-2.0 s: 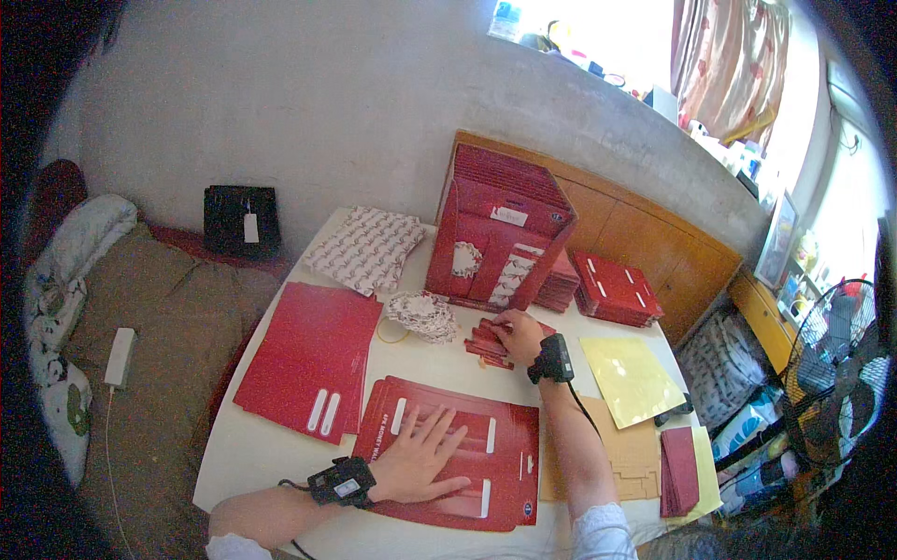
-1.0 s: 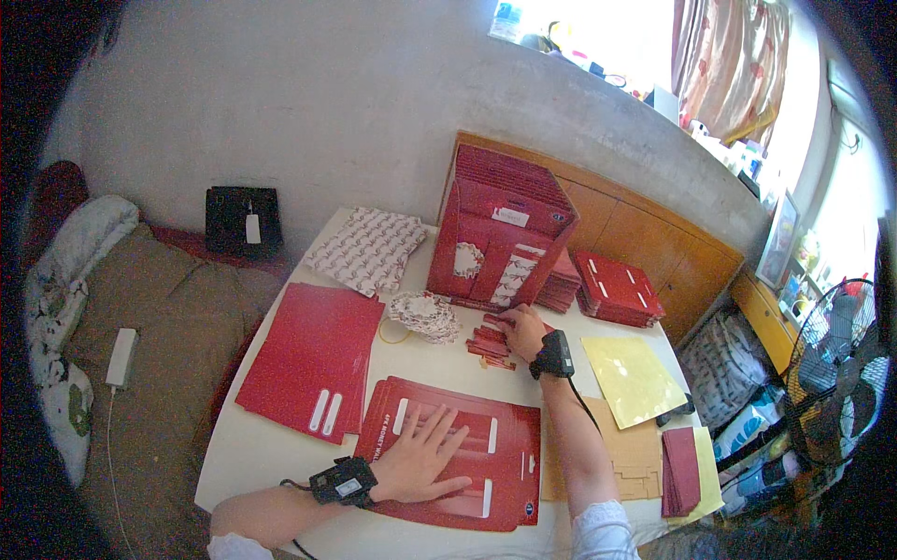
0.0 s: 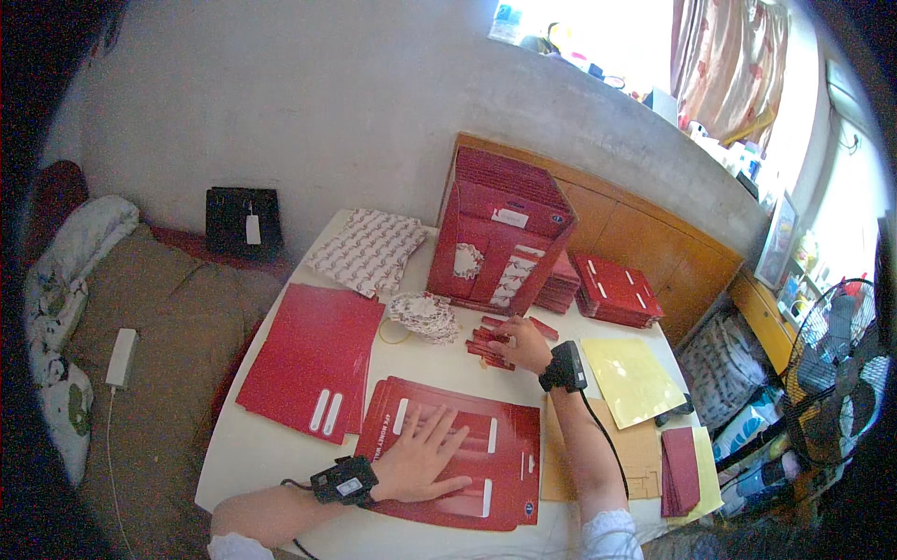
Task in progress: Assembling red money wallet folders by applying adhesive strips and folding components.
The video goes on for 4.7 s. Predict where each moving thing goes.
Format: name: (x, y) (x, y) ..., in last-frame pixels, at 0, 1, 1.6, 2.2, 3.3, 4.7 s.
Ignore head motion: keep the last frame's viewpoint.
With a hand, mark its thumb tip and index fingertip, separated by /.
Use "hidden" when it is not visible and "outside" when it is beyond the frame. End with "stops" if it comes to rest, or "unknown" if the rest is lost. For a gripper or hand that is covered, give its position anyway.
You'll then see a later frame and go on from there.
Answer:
right hand: (488, 347)/(494, 331) (488, 358)/(498, 344) (496, 349)/(497, 332) (501, 367)/(501, 356) (495, 362)/(498, 355) (479, 352)/(483, 340)

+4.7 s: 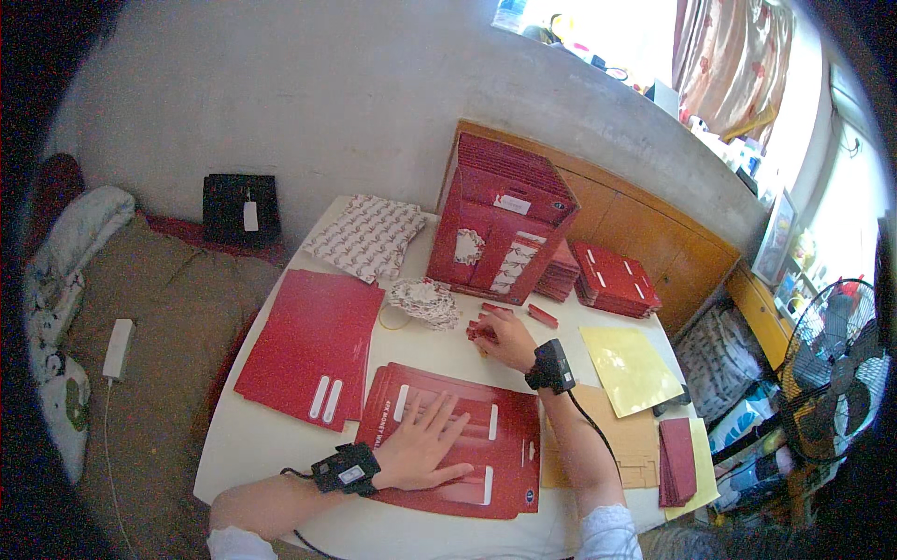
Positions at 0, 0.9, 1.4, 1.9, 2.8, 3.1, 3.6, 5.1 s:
right hand: (479, 339)/(482, 327) (496, 345)/(501, 332) (494, 346)/(498, 331) (518, 337)/(515, 321) (507, 351)/(507, 328) (505, 346)/(506, 328) (503, 344)/(503, 326) (488, 343)/(495, 325)

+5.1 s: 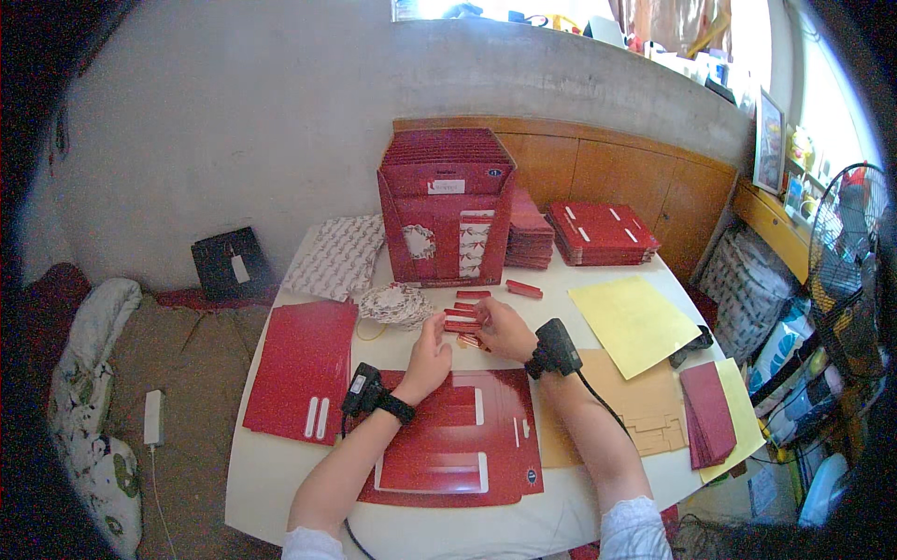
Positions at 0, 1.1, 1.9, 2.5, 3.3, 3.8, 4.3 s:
left hand: (444, 345)/(443, 313) (468, 367)/(479, 341) (471, 367)/(462, 346) (452, 356)/(428, 346) (415, 349)/(415, 341) (437, 354)/(440, 341) (456, 367)/(459, 348)
right hand: (477, 330)/(479, 310) (498, 352)/(492, 345) (496, 353)/(492, 348) (496, 353)/(492, 347) (487, 352)/(491, 342) (490, 349)/(491, 339) (502, 345)/(500, 341)

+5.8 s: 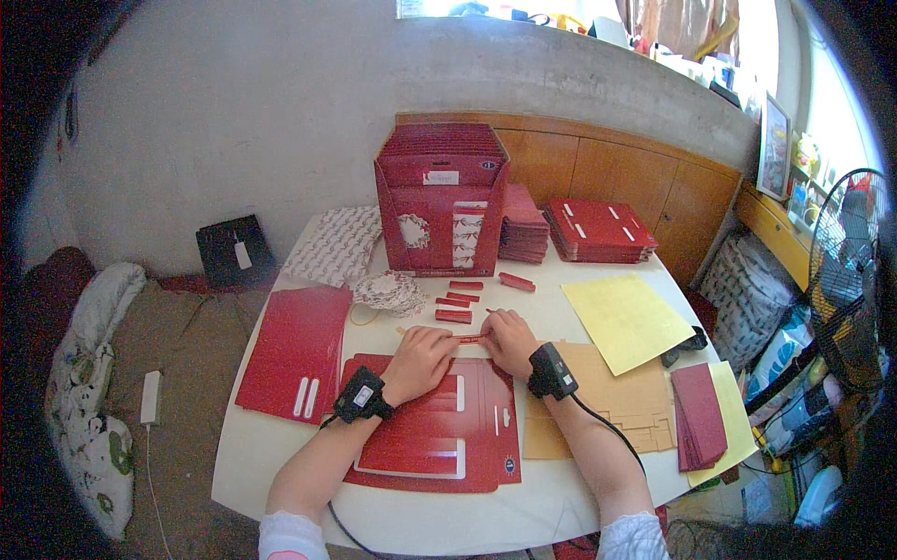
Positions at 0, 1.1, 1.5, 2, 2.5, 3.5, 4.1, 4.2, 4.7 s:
bunch of thin red strips: (469, 339) (466, 341) (462, 347) (461, 344) (456, 338) (458, 343) (457, 319) (459, 325) (459, 333)
left hand: (448, 357)/(454, 343) (447, 355)/(452, 338) (447, 352)/(445, 346) (444, 349)/(442, 343) (441, 343)/(438, 338) (440, 342)/(440, 336) (429, 329)/(429, 323) (437, 336)/(437, 329) (444, 343)/(441, 339)
right hand: (485, 338)/(487, 329) (482, 342)/(482, 332) (477, 343)/(478, 338) (479, 336)/(477, 332) (476, 345)/(478, 340) (472, 347)/(472, 336) (476, 339)/(480, 331) (474, 335)/(478, 329) (465, 339)/(467, 331)

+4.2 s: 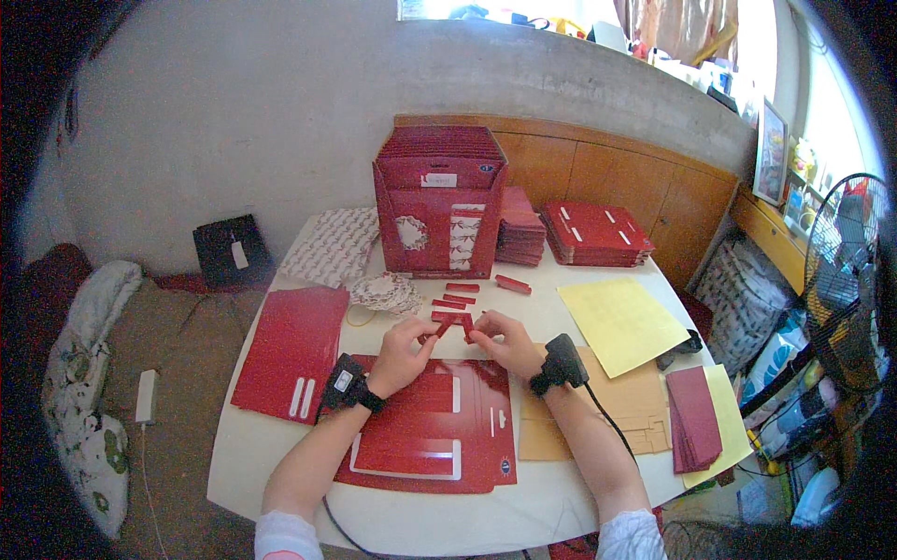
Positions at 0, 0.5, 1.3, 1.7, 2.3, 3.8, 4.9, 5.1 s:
bunch of thin red strips: (455, 326) (456, 335) (454, 338) (447, 337) (449, 347) (457, 345) (450, 315) (450, 314)
left hand: (433, 337)/(434, 330) (440, 344)/(438, 340) (446, 350)/(442, 349) (449, 356)/(448, 353) (444, 346)/(440, 340) (444, 355)/(439, 341) (446, 353)/(428, 309) (446, 354)/(430, 308)
right hand: (471, 336)/(475, 330) (462, 341)/(463, 332) (457, 346)/(460, 341) (456, 345)/(461, 337) (452, 352)/(457, 344) (473, 350)/(473, 339) (470, 323)/(476, 305) (481, 326)/(483, 316)

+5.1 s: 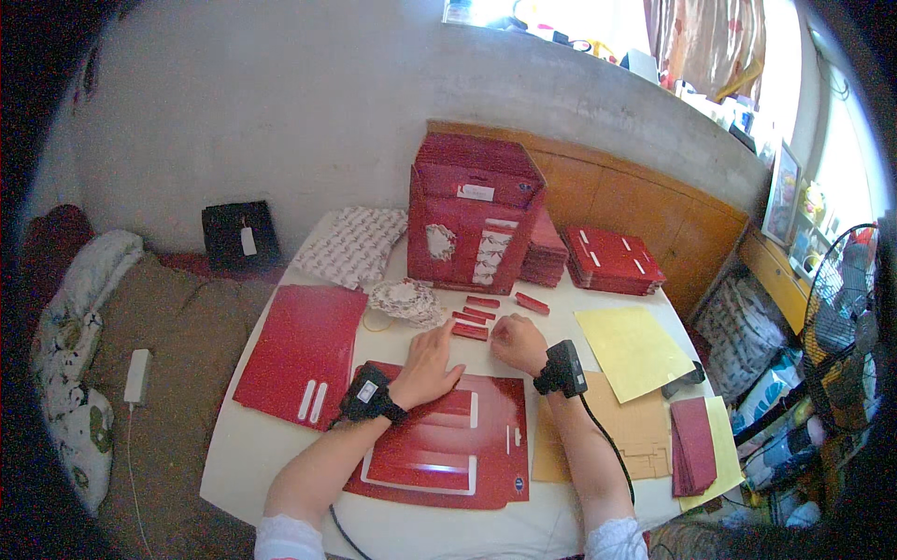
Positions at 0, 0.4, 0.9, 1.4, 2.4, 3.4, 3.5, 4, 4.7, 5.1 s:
red die-cut wallet folder card: (443, 437) (443, 437) (443, 437) (443, 437) (443, 437) (442, 445) (441, 444) (440, 443) (440, 447) (445, 461)
tiny red paper scrap: hidden (508, 331) (507, 332) (510, 335) (557, 332) stops
left hand: (460, 367)/(449, 320) (459, 366)/(447, 319) (458, 367)/(448, 320) (458, 367)/(448, 320) (452, 361)/(445, 347) (446, 455)/(450, 404) (444, 466)/(450, 408) (450, 472)/(450, 405) (456, 461)/(460, 403) (461, 417)/(468, 391)
right hand: (495, 342)/(498, 332) (506, 331)/(505, 326) (515, 333)/(513, 327) (517, 337)/(517, 334) (500, 371)/(500, 363) (509, 421)/(503, 405) (510, 417)/(505, 402) (526, 410)/(517, 395) (505, 421)/(500, 409) (502, 411)/(487, 401)

